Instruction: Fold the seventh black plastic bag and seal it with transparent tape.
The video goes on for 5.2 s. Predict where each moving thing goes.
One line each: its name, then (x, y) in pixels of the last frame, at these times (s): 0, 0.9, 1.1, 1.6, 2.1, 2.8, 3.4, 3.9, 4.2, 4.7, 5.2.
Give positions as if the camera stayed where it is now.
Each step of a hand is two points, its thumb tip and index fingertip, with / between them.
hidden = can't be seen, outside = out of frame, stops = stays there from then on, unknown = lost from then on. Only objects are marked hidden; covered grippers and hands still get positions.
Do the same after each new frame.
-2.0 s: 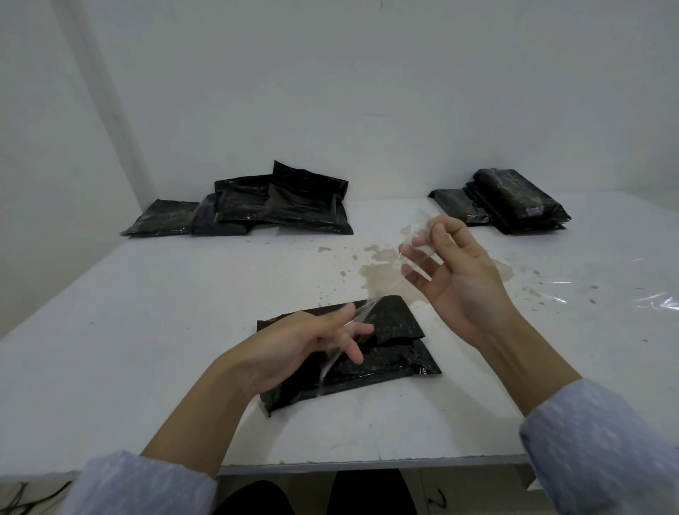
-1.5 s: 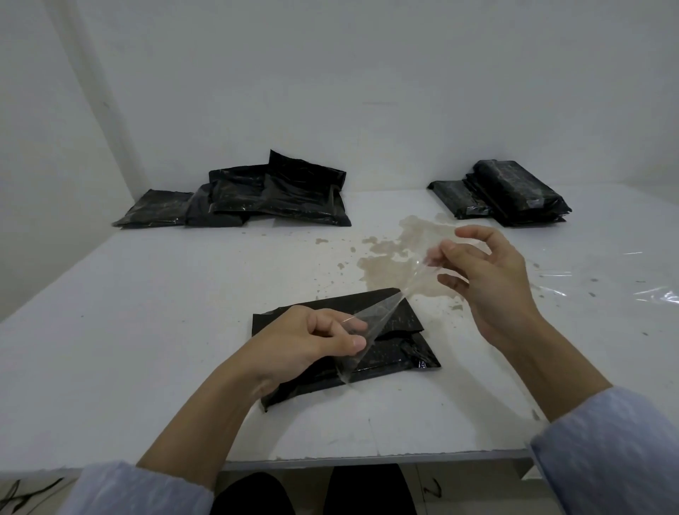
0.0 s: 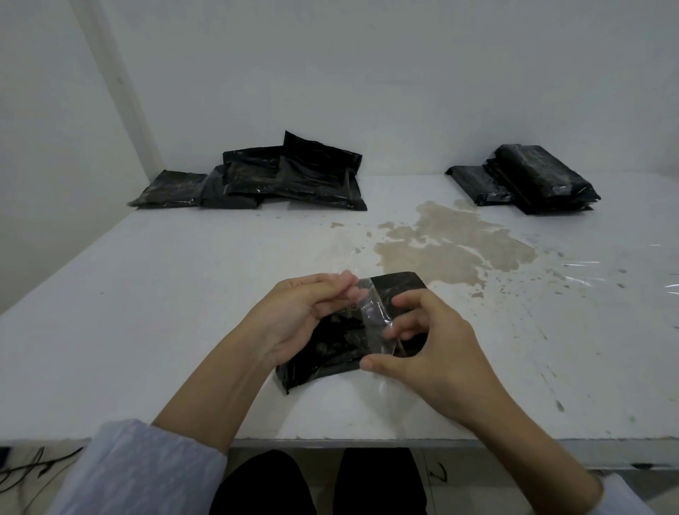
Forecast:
strip of transparent tape: (375, 315) (378, 291) (375, 299) (372, 299) (364, 300) (373, 289) (365, 320) (350, 320) (349, 297) (355, 286) (365, 294)
left hand: (351, 277)/(359, 284) (339, 273)/(344, 286) (334, 274)/(342, 284) (335, 269)/(341, 275) (339, 277)/(343, 284) (363, 291)/(355, 268) (346, 287)/(356, 290) (330, 276)/(336, 290) (306, 270)/(322, 268) (271, 259)/(341, 294) (339, 295)/(358, 296)
right hand: (354, 362)/(386, 300) (406, 307)/(410, 251) (394, 327)/(400, 268) (361, 310)/(386, 291) (369, 295)/(369, 302) (380, 290)/(377, 298) (372, 324)/(382, 327) (353, 324)/(366, 325) (368, 292)/(372, 305) (388, 282)/(387, 288) (393, 292)/(393, 289)

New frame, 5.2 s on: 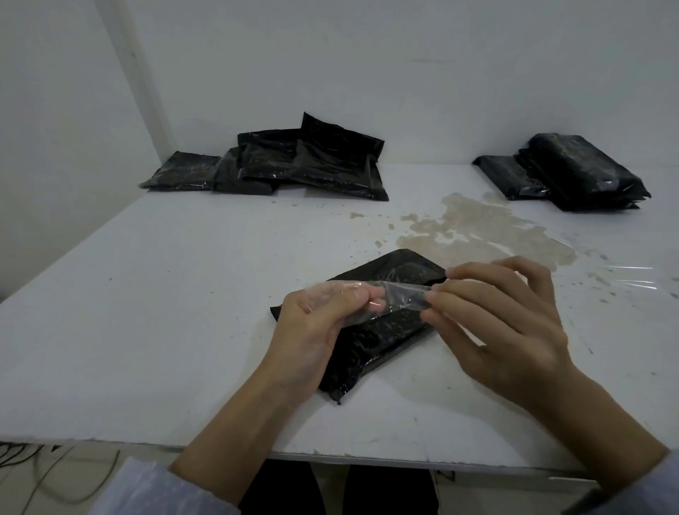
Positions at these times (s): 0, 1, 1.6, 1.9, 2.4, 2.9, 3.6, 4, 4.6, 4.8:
strip of transparent tape: (395, 296) (397, 312) (390, 291) (390, 292) (382, 294) (383, 301) (382, 296) (383, 294) (387, 289) (383, 294)
left hand: (366, 296)/(388, 299) (392, 309)/(401, 315) (387, 300)/(394, 305) (376, 299)/(387, 300) (374, 295)/(384, 302) (373, 298)/(381, 302) (373, 301)/(377, 317) (373, 306)/(376, 319) (363, 267)/(369, 310) (368, 267)/(378, 309)
right hand: (427, 295)/(427, 292) (409, 312)/(398, 292) (401, 295)/(406, 268) (398, 317)/(409, 309) (406, 315)/(404, 325) (412, 290)/(408, 302) (411, 279)/(406, 294) (411, 275)/(407, 290) (417, 274)/(415, 281) (413, 283)/(411, 291)

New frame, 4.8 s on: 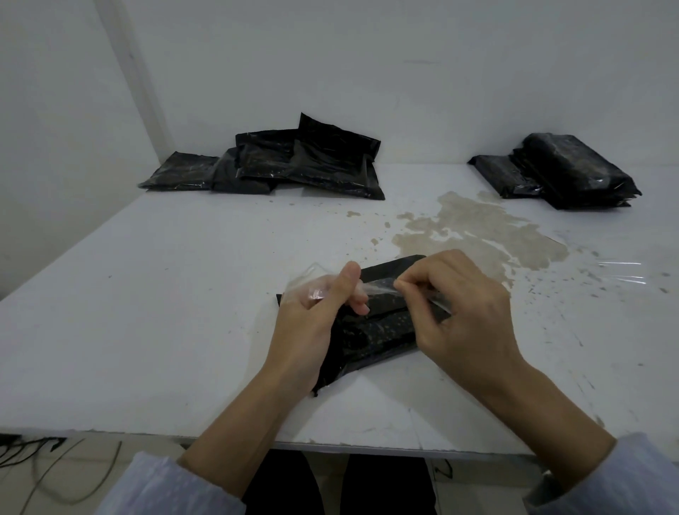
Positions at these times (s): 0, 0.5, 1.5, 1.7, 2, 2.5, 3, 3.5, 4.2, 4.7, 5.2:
black plastic bag: (371, 320) (371, 320) (371, 320) (371, 320) (367, 290) (380, 318) stops
strip of transparent tape: (377, 288) (386, 298) (378, 293) (383, 296) (425, 210) (392, 250) (389, 270) (390, 279) (413, 291) (418, 287) (380, 230)
left hand: (361, 260)/(372, 302) (383, 298)/(381, 331) (381, 309)/(375, 335) (387, 313)/(377, 338) (349, 320)/(346, 342) (397, 317)/(377, 265) (354, 252)/(362, 258) (378, 257)/(386, 258) (371, 259)/(378, 274) (338, 225)/(364, 246) (324, 169)/(347, 194)
right hand: (406, 277)/(404, 284) (414, 277)/(413, 288) (406, 258)/(406, 268) (413, 262)/(411, 272) (544, 188)/(537, 198) (432, 225)/(438, 234) (426, 235)/(422, 256) (385, 270)/(387, 263) (394, 260)/(392, 266) (392, 258)/(396, 260) (419, 320)/(396, 262)

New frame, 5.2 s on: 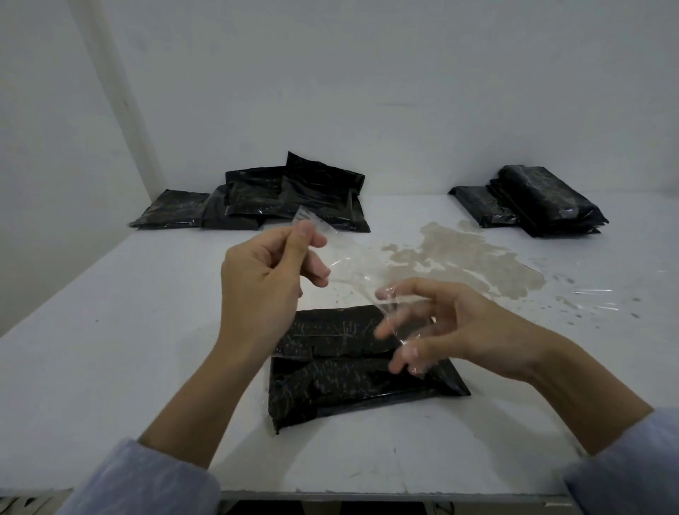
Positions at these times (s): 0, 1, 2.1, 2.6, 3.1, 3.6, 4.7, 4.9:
strip of transparent tape: (359, 274) (346, 284) (348, 288) (322, 238) (325, 253) (361, 282) (350, 319) (349, 319)
left hand: (304, 220)/(326, 241) (279, 245)/(302, 259) (244, 229)/(268, 243) (254, 194)/(284, 209) (232, 249)/(293, 283) (298, 290)/(317, 284) (284, 325)/(288, 291) (284, 321)/(290, 288)
right hand: (398, 360)/(376, 302) (408, 299)/(407, 304) (447, 324)/(429, 326) (379, 292)/(375, 286) (416, 242)/(414, 237) (444, 236)/(446, 233) (435, 291)/(413, 300) (420, 300)/(407, 307)

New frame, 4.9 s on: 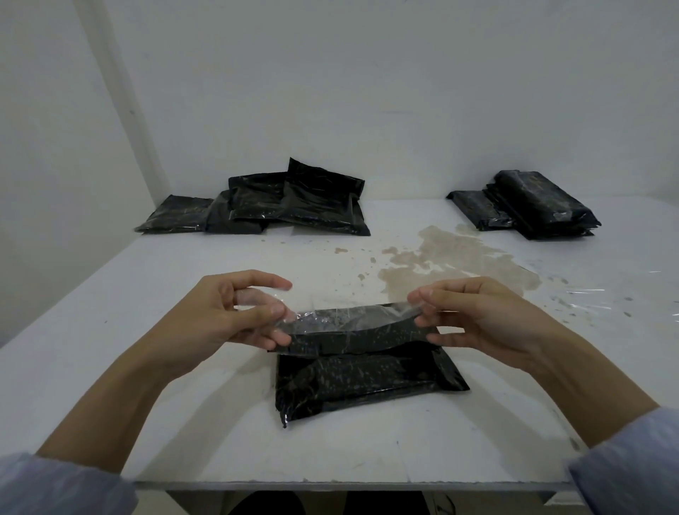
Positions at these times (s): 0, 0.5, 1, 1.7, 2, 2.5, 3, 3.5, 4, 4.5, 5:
black plastic bag: (363, 359) (363, 359) (366, 359) (363, 363) (364, 363) (361, 363) (361, 363) (359, 361) (358, 357) (352, 340) (346, 338)
strip of transparent tape: (352, 316) (356, 281) (361, 319) (365, 331) (364, 341) (358, 352) (358, 359) (360, 360) (362, 357) (352, 338) (349, 340)
left hand: (292, 316)/(295, 288) (291, 283)/(300, 287) (363, 394)/(313, 336) (309, 316)/(303, 353) (300, 328)/(309, 350) (295, 337)/(297, 362) (294, 345)/(295, 365) (297, 350)/(294, 362) (294, 351)/(283, 359) (269, 316)/(260, 311) (356, 371)/(362, 316)
right hand: (420, 297)/(407, 305) (431, 258)/(428, 273) (440, 274)/(444, 300) (448, 303)/(447, 324) (444, 316)/(439, 335) (436, 317)/(428, 339) (423, 332)/(436, 345) (427, 334)/(436, 355) (427, 330)/(452, 342) (449, 306)/(445, 322) (377, 371)/(370, 310)

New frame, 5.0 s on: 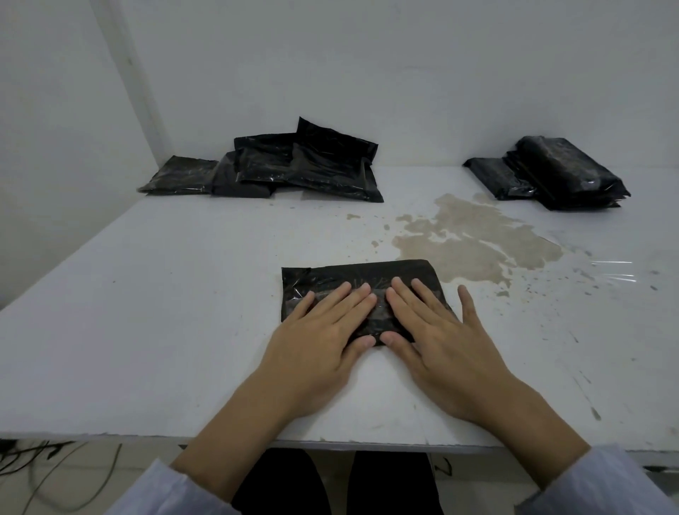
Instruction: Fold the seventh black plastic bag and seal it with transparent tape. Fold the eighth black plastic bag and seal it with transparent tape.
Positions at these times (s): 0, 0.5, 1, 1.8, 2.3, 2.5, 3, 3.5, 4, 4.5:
black plastic bag: (363, 303) (363, 304) (361, 305) (360, 304) (357, 305) (350, 295) (354, 246) (482, 150) (501, 159) (502, 152)
strip of transparent tape: (366, 305) (367, 307) (365, 305) (362, 302) (354, 302) (344, 291) (346, 247) (476, 149) (493, 156) hidden
left hand: (374, 335)/(379, 281) (374, 342)/(341, 273) (372, 330)/(341, 274) (311, 293)/(324, 288) (295, 284)/(286, 295) (289, 263)/(284, 267) (309, 175)/(316, 174) (435, 193)/(436, 192) (460, 215)/(461, 202) (434, 192)/(437, 200)
right hand: (398, 335)/(387, 276) (384, 332)/(425, 282) (392, 328)/(398, 299) (406, 281)/(421, 280) (405, 286)/(424, 282) (382, 305)/(394, 253) (357, 330)/(383, 213) (461, 179)/(504, 136) (476, 174)/(509, 149) (460, 158)/(482, 147)

